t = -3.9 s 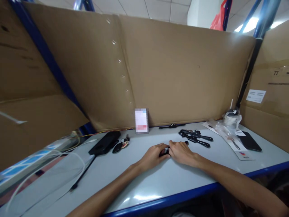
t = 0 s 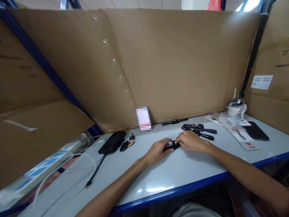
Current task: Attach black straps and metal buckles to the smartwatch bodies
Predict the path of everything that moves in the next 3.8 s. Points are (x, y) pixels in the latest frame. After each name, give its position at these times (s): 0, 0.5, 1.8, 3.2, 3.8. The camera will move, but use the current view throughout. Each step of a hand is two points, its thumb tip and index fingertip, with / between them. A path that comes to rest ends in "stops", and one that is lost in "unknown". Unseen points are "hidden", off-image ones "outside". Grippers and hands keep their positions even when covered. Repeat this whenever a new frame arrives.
silver square watch body: hidden hidden (176, 143) (181, 128) (183, 130)
small black clip: hidden hidden (183, 128) (185, 134) (185, 134)
right hand: (181, 141)/(177, 144) (180, 142)/(174, 145) (186, 132)/(184, 130) (182, 127)/(182, 127) (185, 127)/(184, 126)

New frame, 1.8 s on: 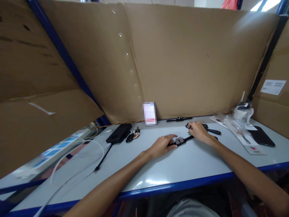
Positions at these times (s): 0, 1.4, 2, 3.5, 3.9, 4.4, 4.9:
black watch strap: (180, 142) (180, 142) (181, 142) (179, 143) (168, 137) (166, 137) (170, 128)
black watch strap: (180, 119) (180, 119) (180, 119) (180, 119) (180, 120) (181, 118) (185, 115)
silver square watch body: (179, 140) (185, 126) (187, 129) (197, 128) hidden hidden hidden
small black clip: (188, 126) (191, 132) stops
left hand: (176, 146)/(178, 137) (175, 147)/(178, 136) (177, 145)/(178, 140) (180, 145)/(181, 143) (166, 139)/(167, 136) (158, 140)/(159, 139) (163, 130)/(165, 127)
right hand: (190, 130)/(187, 129) (186, 126)/(186, 126) (189, 126)/(189, 124) (199, 125)/(197, 124) (186, 121)/(185, 120) (188, 120)/(186, 121) (191, 120)/(191, 121)

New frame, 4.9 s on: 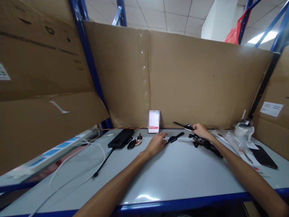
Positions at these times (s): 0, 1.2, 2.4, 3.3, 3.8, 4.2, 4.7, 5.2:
black watch strap: (188, 127) (182, 153) stops
left hand: (165, 140)/(167, 137) (176, 156)/(175, 155) (180, 158)/(174, 156) stops
right hand: (194, 133)/(193, 133) (183, 147)/(186, 150) (186, 150)/(182, 152) stops

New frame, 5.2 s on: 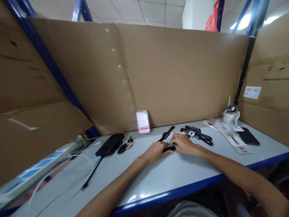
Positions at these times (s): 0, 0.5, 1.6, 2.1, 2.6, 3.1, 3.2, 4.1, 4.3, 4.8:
black watch strap: (172, 148) (172, 148) (173, 148) (172, 147) (174, 147) (175, 145) (174, 145) (174, 146) (171, 147) (164, 144)
silver square watch body: hidden hidden hidden (171, 145) (173, 145) (173, 143) (173, 143) (178, 128) (189, 122) (196, 139)
left hand: (172, 151)/(168, 151) (172, 151)/(166, 152) (173, 150)/(167, 151) (173, 150)/(167, 151) (173, 150)/(167, 151) (173, 150)/(167, 151) (173, 150)/(167, 151) (173, 150)/(166, 152) (170, 152)/(162, 153) (164, 149)/(154, 152)
right hand: (176, 144)/(171, 146) (174, 144)/(172, 145) (177, 144)/(172, 144) (176, 143)/(173, 144) (178, 136)/(177, 135) (180, 136)/(179, 136) (182, 137)/(180, 137) (180, 128)/(180, 130) (190, 121)/(190, 123) (197, 133)/(197, 134)

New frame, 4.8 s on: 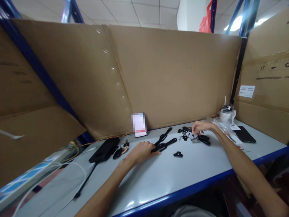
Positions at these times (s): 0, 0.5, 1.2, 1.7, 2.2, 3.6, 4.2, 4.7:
black watch strap: (162, 146) (163, 145) (167, 141) stops
left hand: (161, 151)/(151, 155) (162, 148)/(154, 153) (167, 144)/(161, 144) (165, 143)/(168, 137) stops
right hand: (195, 133)/(195, 134) (193, 135)/(193, 136) (179, 144)/(179, 138) (179, 141)/(180, 133) (185, 134)/(185, 127) (205, 114)/(202, 116) (209, 114)/(204, 116) (198, 117)/(197, 120)

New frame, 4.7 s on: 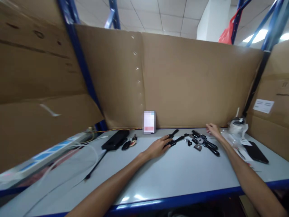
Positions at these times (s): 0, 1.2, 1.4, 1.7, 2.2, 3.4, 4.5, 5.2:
black watch strap: (171, 136) (168, 137) (168, 136) (169, 137) (167, 139) stops
left hand: (170, 145)/(173, 140) (167, 144)/(171, 139) (167, 144)/(171, 139) (166, 144)/(171, 141) (166, 145)/(167, 143) (164, 143)/(163, 142) stops
right hand: (207, 125)/(205, 128) (205, 133)/(203, 133) stops

